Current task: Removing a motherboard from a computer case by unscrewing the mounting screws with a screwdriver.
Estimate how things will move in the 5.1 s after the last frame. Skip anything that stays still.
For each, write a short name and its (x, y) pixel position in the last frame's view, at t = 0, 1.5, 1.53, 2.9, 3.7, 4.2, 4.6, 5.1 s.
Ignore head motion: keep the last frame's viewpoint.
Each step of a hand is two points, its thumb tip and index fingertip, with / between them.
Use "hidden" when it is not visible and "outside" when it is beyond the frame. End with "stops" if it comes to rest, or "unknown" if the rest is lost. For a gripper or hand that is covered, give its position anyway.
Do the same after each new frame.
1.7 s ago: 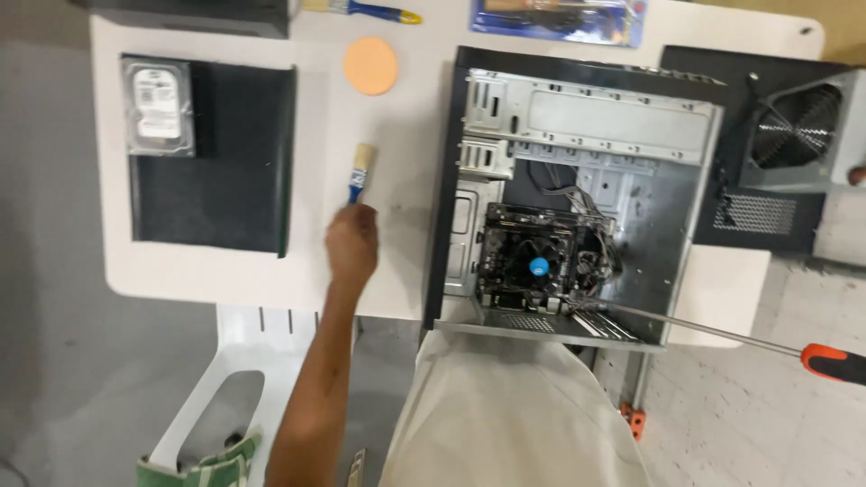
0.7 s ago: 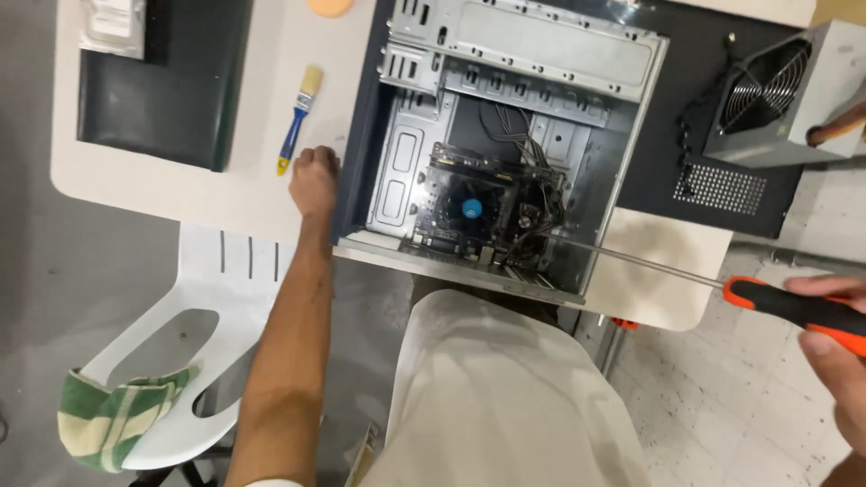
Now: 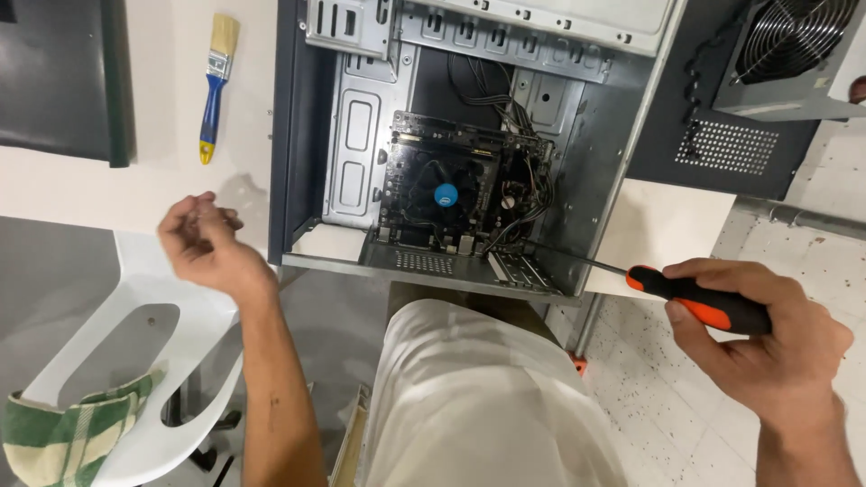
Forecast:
orange and black screwdriver: (643, 279) (624, 260) (624, 260) (553, 324) (550, 317) (549, 313) (549, 311) (517, 286)
left hand: (202, 203)/(196, 202) (357, 156)/(303, 113) (358, 155)/(304, 113) (548, 332)/(554, 288) (534, 299)/(555, 254) (512, 294)/(546, 251) (507, 294)/(534, 266) (514, 294)/(548, 266)
right hand: (676, 299)/(709, 283) (637, 282)/(668, 266) (637, 281)/(668, 266) (567, 369)/(577, 337) (581, 338)/(558, 316) (578, 331)/(557, 320) (571, 343)/(534, 312) (588, 363)/(562, 322)

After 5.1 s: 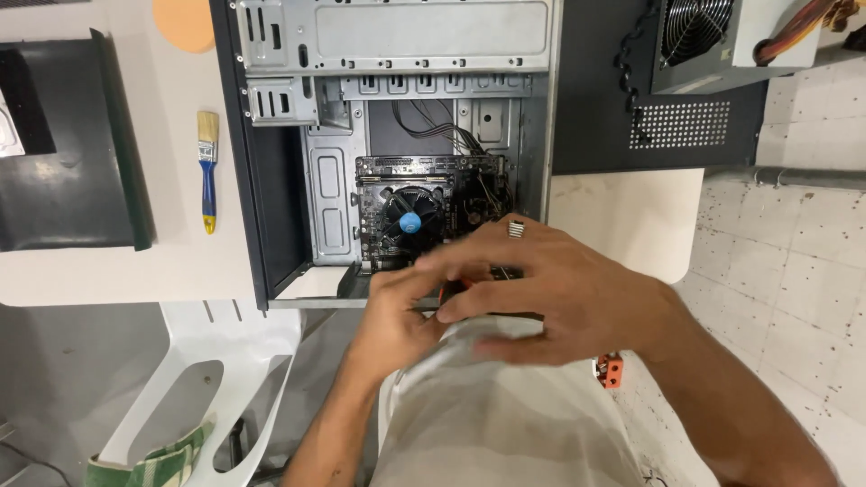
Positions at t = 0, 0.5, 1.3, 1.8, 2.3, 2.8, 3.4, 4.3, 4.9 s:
orange and black screwdriver: (448, 292) (465, 293) (472, 302) (470, 290) (476, 302) (477, 300) (474, 299) (469, 296) (478, 304)
left hand: (449, 300)/(471, 270) (439, 284)/(443, 279) (452, 288)/(464, 265) (463, 302)/(471, 258) (457, 299)/(474, 279) (452, 293)/(469, 268) (475, 308)/(489, 264) (457, 296)/(484, 270) (451, 297)/(466, 291)
right hand: (467, 347)/(445, 316) (448, 330)/(443, 289) (456, 336)/(453, 299) (467, 316)/(452, 282) (475, 330)/(442, 296) (463, 334)/(462, 294) (479, 324)/(451, 311) (484, 321)/(455, 308) (479, 326)/(461, 304)

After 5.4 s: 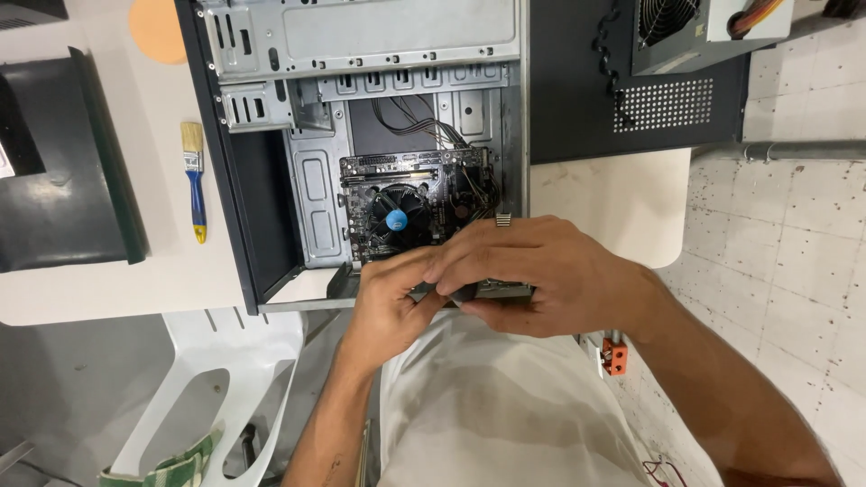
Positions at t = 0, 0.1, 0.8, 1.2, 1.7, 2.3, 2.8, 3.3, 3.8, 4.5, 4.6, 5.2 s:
orange and black screwdriver: (460, 291) (461, 290) (465, 288) (465, 286) (478, 306) (483, 286) (504, 313) (477, 335) (487, 318) (465, 313) (469, 308) (467, 320)
left hand: (440, 283)/(449, 281) (440, 283)/(450, 282) (441, 281)/(453, 279) (440, 281)/(449, 283) (442, 297)/(443, 292) (446, 261)/(502, 166) (499, 323)/(497, 287) (488, 325)/(491, 295) (482, 310)/(486, 304) (475, 315)/(477, 296) (470, 309)/(467, 310) (467, 311)/(479, 283)
right hand: (456, 309)/(440, 291) (456, 308)/(441, 289) (461, 308)/(442, 287) (459, 305)/(444, 286) (493, 312)/(444, 312) (500, 306)/(473, 273) (482, 321)/(472, 224) (475, 372)/(486, 336) (473, 364)/(499, 327) (456, 361)/(468, 348) (446, 355)/(476, 353) (464, 358)/(469, 344)

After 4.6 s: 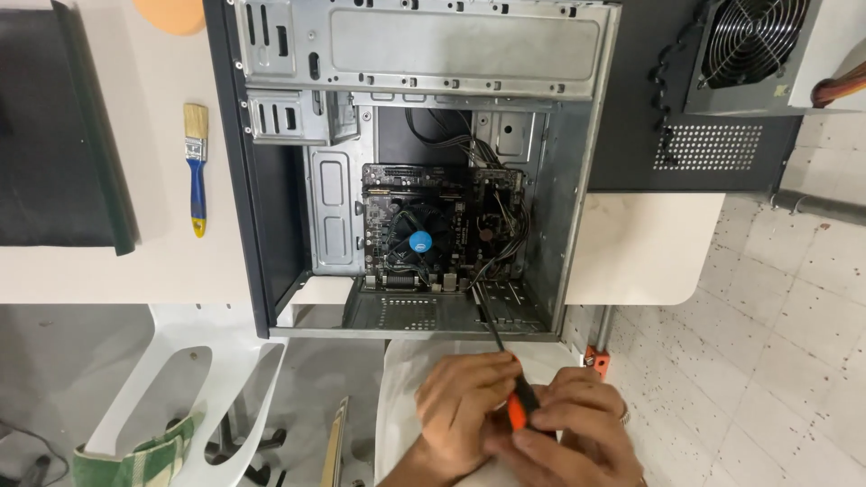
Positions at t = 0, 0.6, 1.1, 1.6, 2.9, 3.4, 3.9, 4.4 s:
orange and black screwdriver: (514, 386) (514, 402) (521, 395) (526, 394) (147, 422) (100, 383) (94, 356) (68, 332)
left hand: (517, 388)/(511, 385) (516, 395)/(528, 359) (528, 398)/(535, 369) (532, 397)/(538, 368) (148, 470)/(100, 482) (106, 438)/(34, 450) (103, 405)/(36, 411) (77, 380)/(14, 380)
right hand: (486, 434)/(523, 444) (507, 443)/(517, 433) (506, 438)/(529, 445) (512, 439)/(536, 443) (505, 278)/(474, 274) (477, 288)/(485, 285) (486, 287)/(484, 275) (488, 288)/(486, 277)

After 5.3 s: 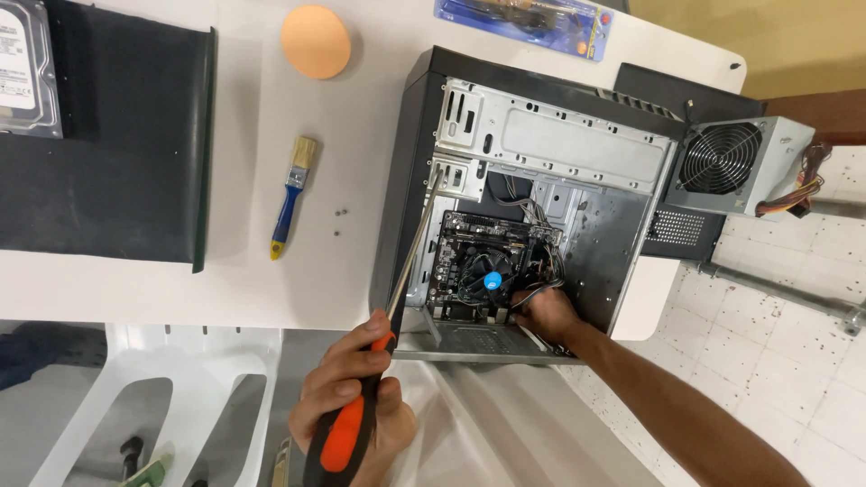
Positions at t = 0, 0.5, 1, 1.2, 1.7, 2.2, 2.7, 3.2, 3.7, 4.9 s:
orange and black screwdriver: (383, 344) (385, 337) (388, 342) (392, 343) (404, 359) (401, 365) (434, 419) (495, 315) (394, 350) (415, 333)
left hand: (389, 385)/(352, 385) (391, 377)/(354, 376) (395, 382)/(355, 382) (398, 385)/(357, 385) (409, 401)/(374, 396) (406, 407)/(369, 404) (455, 432)/(433, 408) (497, 327)/(506, 296) (416, 351)/(395, 320) (435, 344)/(430, 315)
right hand: (515, 318)/(515, 311) (515, 318)/(517, 311) (515, 317)/(513, 311) (514, 318)/(516, 314) (520, 320)/(517, 310) (518, 318)/(512, 313) (551, 318)/(534, 309) (474, 319)/(462, 298) (441, 294)/(437, 293) (499, 307)/(479, 296)

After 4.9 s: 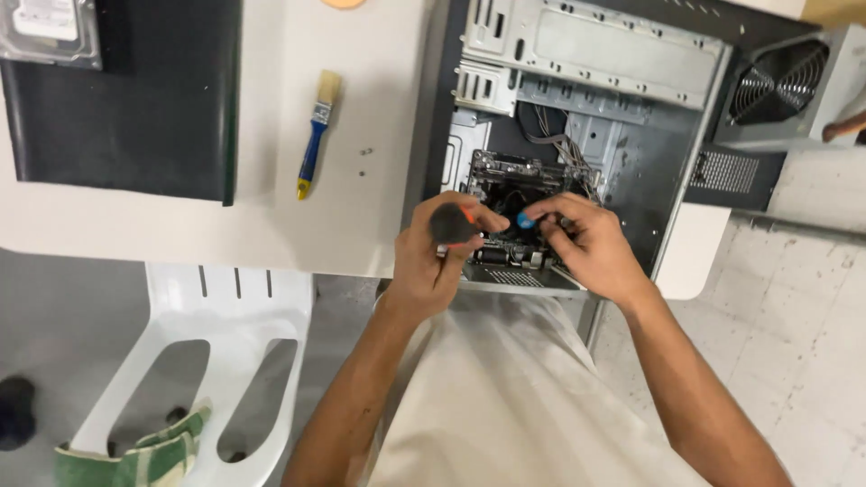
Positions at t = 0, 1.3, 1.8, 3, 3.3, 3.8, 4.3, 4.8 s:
orange and black screwdriver: (457, 223) (530, 231) (536, 230) (544, 238) (543, 296) (525, 307) (533, 305) (517, 304)
left hand: (479, 234)/(473, 203) (524, 239)/(544, 200) (528, 238)/(554, 192) (542, 253)/(564, 215) (528, 308)/(561, 282) (528, 314)/(532, 279) (540, 309)/(545, 274) (542, 278)/(507, 291)
right hand: (542, 227)/(521, 215) (530, 250)/(544, 210) (526, 244)/(547, 217) (537, 257)/(563, 230) (534, 320)/(559, 307) (526, 366)/(555, 337) (533, 346)/(565, 324) (519, 354)/(555, 332)

